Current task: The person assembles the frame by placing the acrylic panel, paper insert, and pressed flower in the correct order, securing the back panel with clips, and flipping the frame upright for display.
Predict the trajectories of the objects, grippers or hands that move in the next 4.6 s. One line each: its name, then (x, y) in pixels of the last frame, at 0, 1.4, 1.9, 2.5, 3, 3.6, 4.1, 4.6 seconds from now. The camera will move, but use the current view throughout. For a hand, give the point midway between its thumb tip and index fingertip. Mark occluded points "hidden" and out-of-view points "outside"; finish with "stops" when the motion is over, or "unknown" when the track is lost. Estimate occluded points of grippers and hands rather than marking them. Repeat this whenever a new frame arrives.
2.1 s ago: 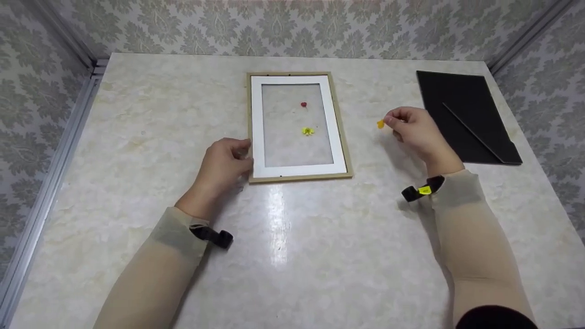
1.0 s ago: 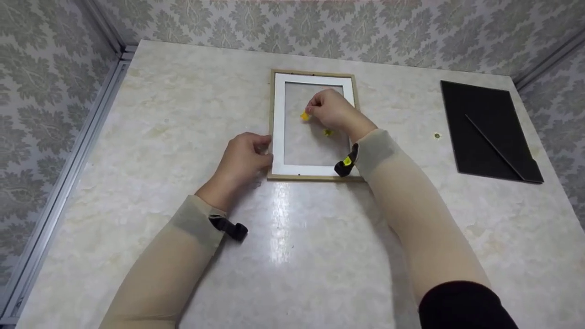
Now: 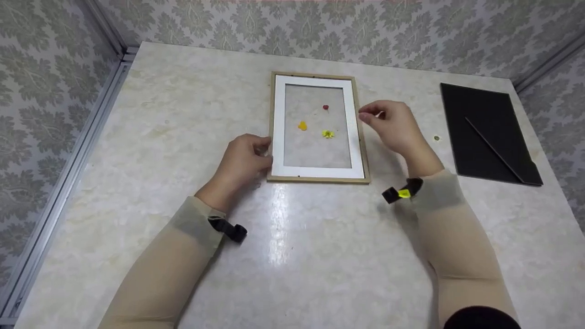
right hand: (354, 112) (438, 128) (436, 134) (434, 136) (436, 132) stops

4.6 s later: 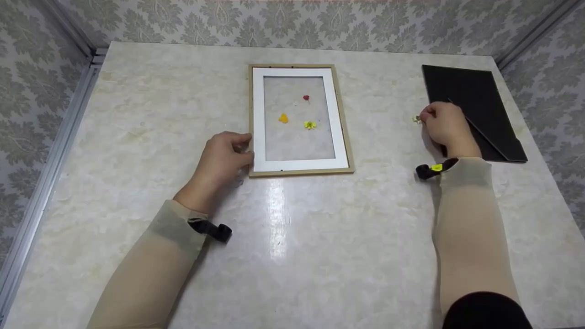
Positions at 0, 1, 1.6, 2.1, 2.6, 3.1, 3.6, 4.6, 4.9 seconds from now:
white pressed flower: (417, 119) (379, 98) (311, 93) (284, 101) stops
right hand: (415, 115) (376, 95) (310, 89) (284, 95) (286, 94) (317, 91) (381, 98) (494, 123) (495, 126)

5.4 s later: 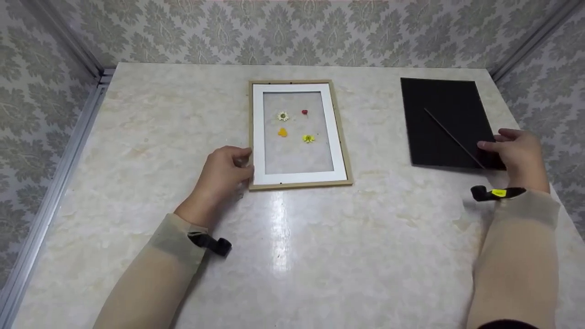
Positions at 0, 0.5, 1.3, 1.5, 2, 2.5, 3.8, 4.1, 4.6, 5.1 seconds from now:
black back panel with stand: (450, 122) (437, 121) (425, 106) (412, 100) (367, 101) (316, 114) (296, 130) stops
right hand: (482, 134) (472, 133) (463, 119) (449, 115) (405, 115) (356, 121) (330, 138) stops

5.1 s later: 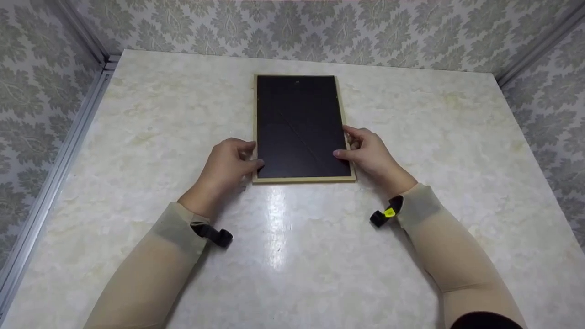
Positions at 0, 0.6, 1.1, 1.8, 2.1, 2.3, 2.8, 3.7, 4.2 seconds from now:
black back panel with stand: (301, 124) (310, 135) (325, 153) (333, 162) stops
wooden picture frame with white mat: (301, 126) (310, 137) (325, 155) (333, 164) stops
left hand: (255, 152) (264, 162) (281, 179) (283, 200) (285, 196) (283, 201) (285, 192) (286, 183) (287, 183)
right hand: (332, 137) (352, 127) (363, 124) (367, 126) (362, 127) (361, 126) (355, 128) (356, 133) (357, 134)

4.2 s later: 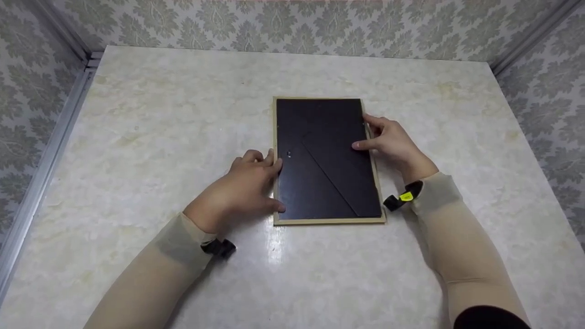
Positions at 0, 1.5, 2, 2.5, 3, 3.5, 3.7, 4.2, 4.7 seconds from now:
right hand: (351, 128) (356, 121) (358, 120) (357, 121) (357, 118) (354, 115) (356, 116) stops

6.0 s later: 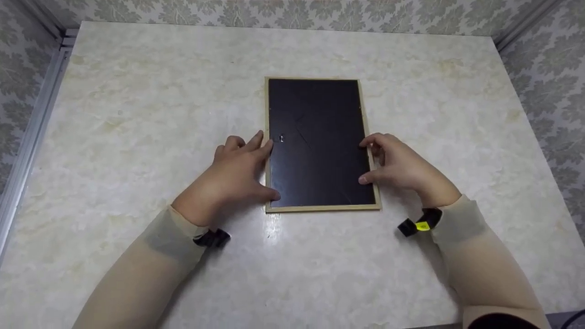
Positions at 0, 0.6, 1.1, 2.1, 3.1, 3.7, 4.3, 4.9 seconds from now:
left hand: (272, 166) (294, 193) (292, 196) (288, 205) (293, 196) (292, 194) (270, 170) (269, 172)
right hand: (354, 160) (352, 155) (353, 155) (352, 155) (353, 143) (358, 106) (360, 105) (353, 112)

